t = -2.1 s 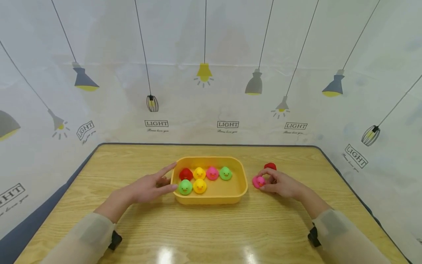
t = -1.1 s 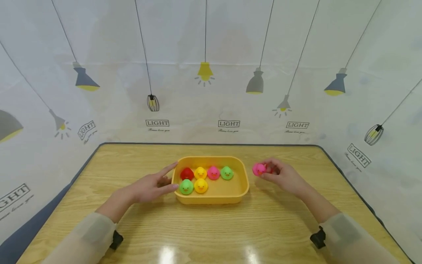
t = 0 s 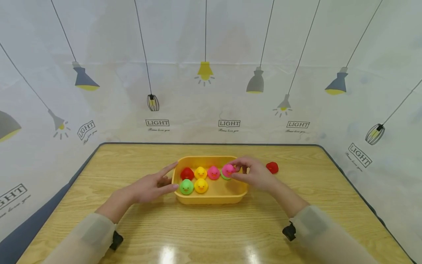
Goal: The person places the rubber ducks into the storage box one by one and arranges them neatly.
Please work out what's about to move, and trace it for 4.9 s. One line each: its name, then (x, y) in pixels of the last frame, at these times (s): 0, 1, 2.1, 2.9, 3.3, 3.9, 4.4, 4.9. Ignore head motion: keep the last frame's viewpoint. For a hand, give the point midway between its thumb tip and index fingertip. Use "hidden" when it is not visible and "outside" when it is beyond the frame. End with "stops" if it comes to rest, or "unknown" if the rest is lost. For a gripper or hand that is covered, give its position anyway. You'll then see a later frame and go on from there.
pink rubber duck: (228, 171) (218, 176) (215, 187) stops
right hand: (229, 170) (219, 175) (218, 184) (218, 183) (218, 183) (217, 183) (217, 182) (220, 173)

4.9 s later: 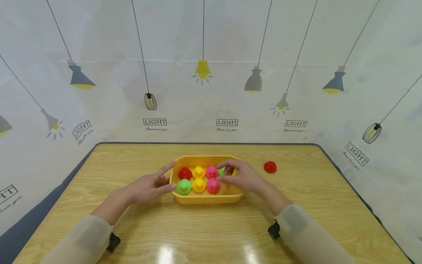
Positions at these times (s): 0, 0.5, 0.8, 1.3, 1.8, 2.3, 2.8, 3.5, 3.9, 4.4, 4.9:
right hand: (218, 173) (243, 167) (260, 171) (276, 168) (272, 161) (268, 163) stops

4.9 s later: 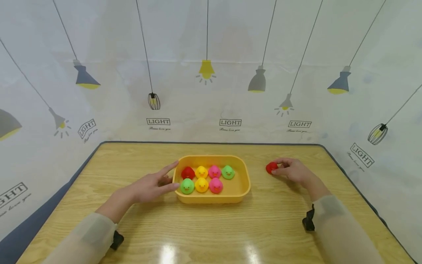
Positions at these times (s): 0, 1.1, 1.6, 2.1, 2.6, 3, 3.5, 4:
red rubber duck: (272, 168) (246, 169) (237, 174) (233, 181) (231, 186) stops
right hand: (270, 165) (246, 168) (238, 172) (234, 178) (231, 182) stops

